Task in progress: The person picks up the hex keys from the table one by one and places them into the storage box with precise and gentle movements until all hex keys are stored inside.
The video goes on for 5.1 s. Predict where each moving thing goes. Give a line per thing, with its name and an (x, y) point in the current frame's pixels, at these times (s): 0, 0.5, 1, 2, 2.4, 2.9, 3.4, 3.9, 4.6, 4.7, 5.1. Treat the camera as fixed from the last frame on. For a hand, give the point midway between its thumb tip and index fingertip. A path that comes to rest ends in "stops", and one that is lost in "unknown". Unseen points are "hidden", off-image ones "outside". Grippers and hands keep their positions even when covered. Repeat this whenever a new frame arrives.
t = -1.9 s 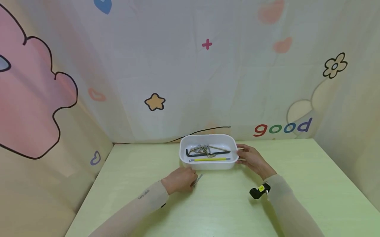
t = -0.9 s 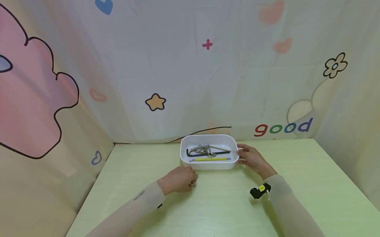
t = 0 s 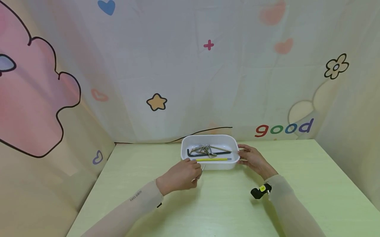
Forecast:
small thin silver hex key: (203, 169) (203, 157) (203, 149) (200, 144) (199, 147) (198, 147) (196, 150) (196, 152) (196, 155) stops
left hand: (197, 175) (197, 164) (200, 156) (199, 142) (200, 141) (199, 141) (197, 143) (198, 144) (195, 151) (195, 153) (194, 161)

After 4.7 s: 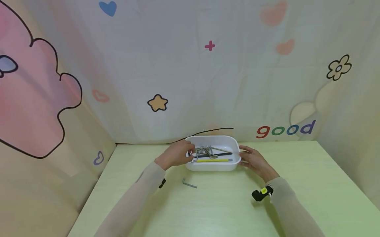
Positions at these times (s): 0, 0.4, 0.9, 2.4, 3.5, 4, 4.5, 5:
silver L-shaped hex key: (189, 184) (189, 184) (189, 184) (192, 187) (194, 180) (195, 167) (197, 155) (199, 147)
left hand: (196, 154) (194, 162) (191, 173) (191, 181) (191, 174) (193, 163) (194, 153) (196, 146)

